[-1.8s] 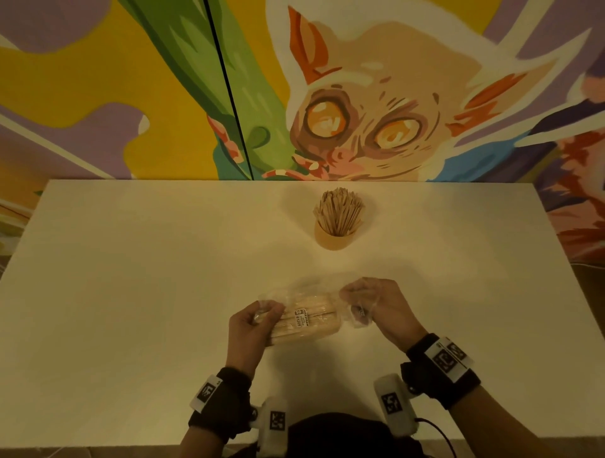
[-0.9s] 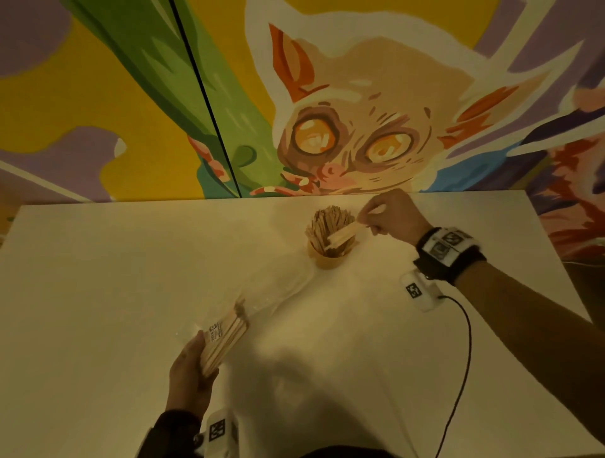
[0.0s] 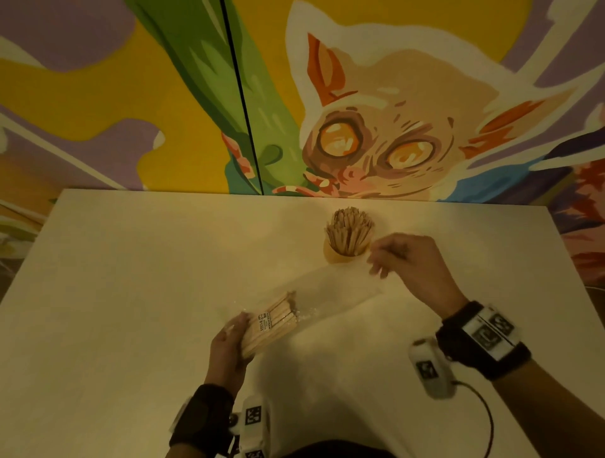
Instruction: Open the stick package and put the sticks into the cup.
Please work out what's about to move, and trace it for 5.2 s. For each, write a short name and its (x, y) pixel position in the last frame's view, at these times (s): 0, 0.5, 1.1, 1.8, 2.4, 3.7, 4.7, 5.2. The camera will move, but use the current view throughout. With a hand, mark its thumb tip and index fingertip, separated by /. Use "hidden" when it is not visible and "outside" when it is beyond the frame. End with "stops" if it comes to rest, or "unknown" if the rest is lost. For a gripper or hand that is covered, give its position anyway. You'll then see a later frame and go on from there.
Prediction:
clear plastic stick bag: (302, 304) (306, 318) (302, 330) (305, 336) (319, 332) (326, 316) (288, 298) (295, 297)
bunch of wooden sticks: hidden hidden hidden hidden (330, 319) (375, 293) (351, 241) hidden
left hand: (248, 312)/(257, 318) (267, 336)/(260, 318) (260, 338)/(258, 332) (276, 337)/(269, 338) (280, 321)/(287, 325) (262, 314)/(268, 324) (239, 319)/(250, 322) (247, 320)/(259, 321)
right hand: (376, 252)/(372, 251) (372, 302)/(372, 311) (349, 321)/(332, 316) (337, 322)/(328, 321) (346, 312)/(337, 295) (394, 281)/(393, 290) (349, 238)/(352, 243) (349, 241)/(351, 249)

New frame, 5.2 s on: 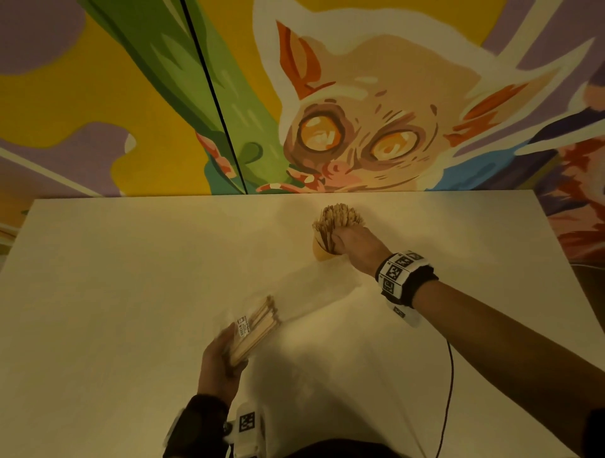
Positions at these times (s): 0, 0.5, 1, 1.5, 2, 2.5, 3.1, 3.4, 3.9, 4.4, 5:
clear plastic stick bag: (284, 300) (294, 299) (300, 327) (299, 324) (305, 325) (303, 328) (306, 321) (312, 318) (313, 307) (286, 323) (257, 332)
bunch of wooden sticks: hidden hidden hidden hidden hidden hidden (318, 326) (330, 317) (346, 298) (380, 298) (387, 295)
bunch of wooden sticks: hidden hidden hidden hidden hidden hidden hidden hidden hidden (250, 350) (229, 359)
left hand: (235, 327)/(247, 328) (238, 336)/(251, 335) (262, 348)/(253, 329) (260, 343)/(256, 332) (278, 340)/(281, 346) (280, 340)/(285, 345) (265, 321)/(274, 337) (275, 323)/(284, 335) (256, 322)/(263, 325) (219, 342)/(230, 353) (200, 364)/(208, 369)
right hand: (337, 239)/(339, 246) (370, 236)/(365, 228) (345, 327)/(331, 314) (337, 315)/(322, 303) (324, 329)/(319, 308) (332, 324)/(325, 318) (342, 318)/(335, 313) (339, 309)/(342, 313) (367, 290)/(366, 291) (403, 286)/(393, 292) (415, 283)/(406, 290)

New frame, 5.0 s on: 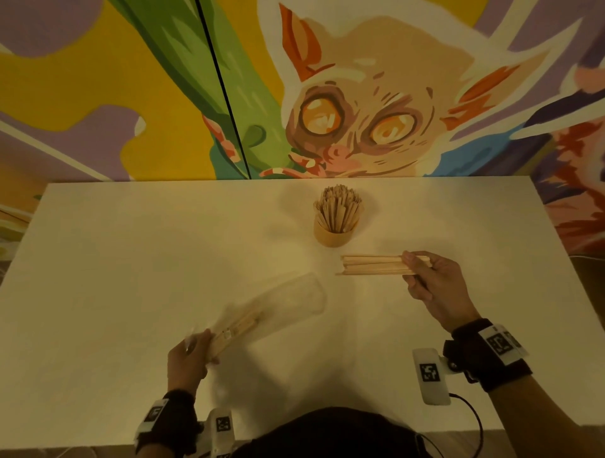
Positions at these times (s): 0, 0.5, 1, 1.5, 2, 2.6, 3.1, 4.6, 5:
clear plastic stick bag: (260, 312) (269, 315) (245, 331) (245, 331) (245, 331) (245, 331) (245, 331) (284, 322) (293, 322)
bunch of wooden sticks: (383, 265) (321, 305) (307, 300) (328, 270) (359, 203) (336, 210) hidden hidden hidden
bunch of wooden sticks: (233, 331) (258, 322) (248, 323) (248, 323) (248, 323) (248, 323) (248, 323) (275, 326) (285, 324)
left hand: (206, 333)/(214, 339) (224, 318)/(240, 327) (286, 284)/(292, 302) (306, 258)/(315, 273) (293, 247)/(305, 252) (244, 291)/(253, 295) (199, 325)/(187, 323) (262, 345)/(257, 349) (259, 324)/(257, 329)
right hand: (409, 253)/(401, 260) (341, 287)/(337, 299) (325, 270)/(319, 290) (342, 245)/(337, 264) (365, 177)/(371, 194) (334, 214)/(343, 216) (346, 222)/(349, 205) (324, 303)/(316, 307) (334, 311)/(319, 303)

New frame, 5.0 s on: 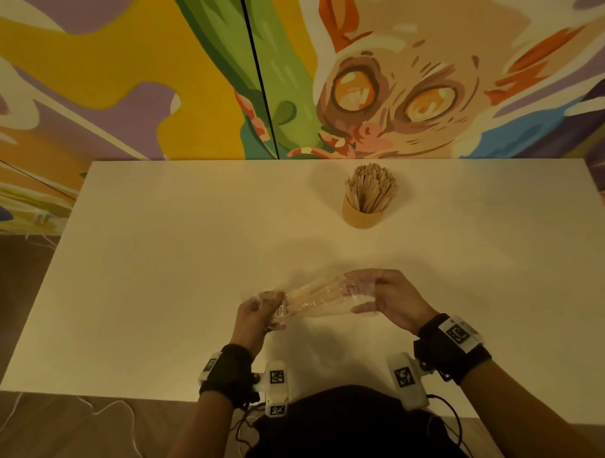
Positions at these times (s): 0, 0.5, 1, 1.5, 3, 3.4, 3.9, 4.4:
clear plastic stick bag: (320, 297) (318, 297) (323, 301) (329, 288) (285, 297) stops
bunch of wooden sticks: (312, 297) (318, 302) (326, 303) (336, 288) (353, 290) (363, 288) (365, 269) (387, 220)
left hand: (287, 296)/(284, 302) (290, 302)/(293, 305) (303, 305)/(305, 309) (295, 274)/(307, 281) (348, 293)/(338, 291) (362, 303)/(357, 304) (345, 266)/(350, 272) (349, 228)/(351, 223)
right hand: (361, 289)/(346, 280) (348, 278)/(344, 267) (345, 286)/(343, 283) (355, 273)/(356, 276) (357, 268)/(365, 287) (359, 263)/(371, 285) (368, 248)/(369, 265) (388, 204)/(386, 218)

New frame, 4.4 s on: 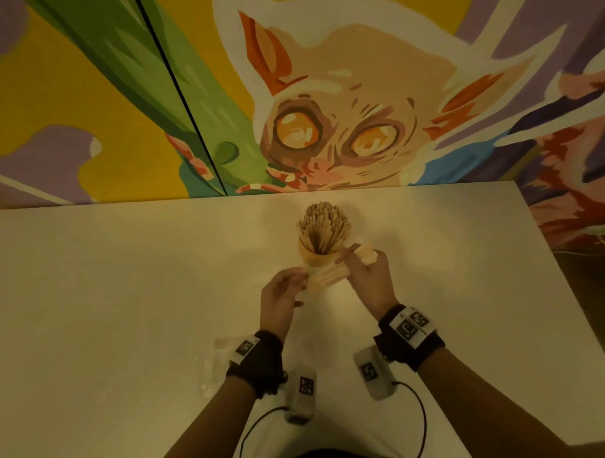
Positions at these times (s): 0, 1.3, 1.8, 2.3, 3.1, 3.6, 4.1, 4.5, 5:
clear plastic stick bag: (241, 364) (241, 364) (241, 364) (273, 359) (276, 385) (310, 363) (290, 373) (284, 354) (250, 290)
left hand: (302, 277)/(305, 271) (327, 244)/(308, 218) (329, 255)/(296, 211) (188, 356)/(192, 373) (199, 325)/(202, 301) (315, 364)/(324, 360) (285, 339)/(301, 328) (262, 322)/(268, 314) (229, 277)/(225, 274)
right hand: (340, 250)/(340, 265) (310, 229)/(306, 223) (302, 232)/(307, 208) (339, 340)/(344, 365) (306, 304)/(294, 304) (333, 240)/(320, 227) (305, 341)/(296, 320) (299, 328)/(292, 313) (335, 356)/(331, 367)

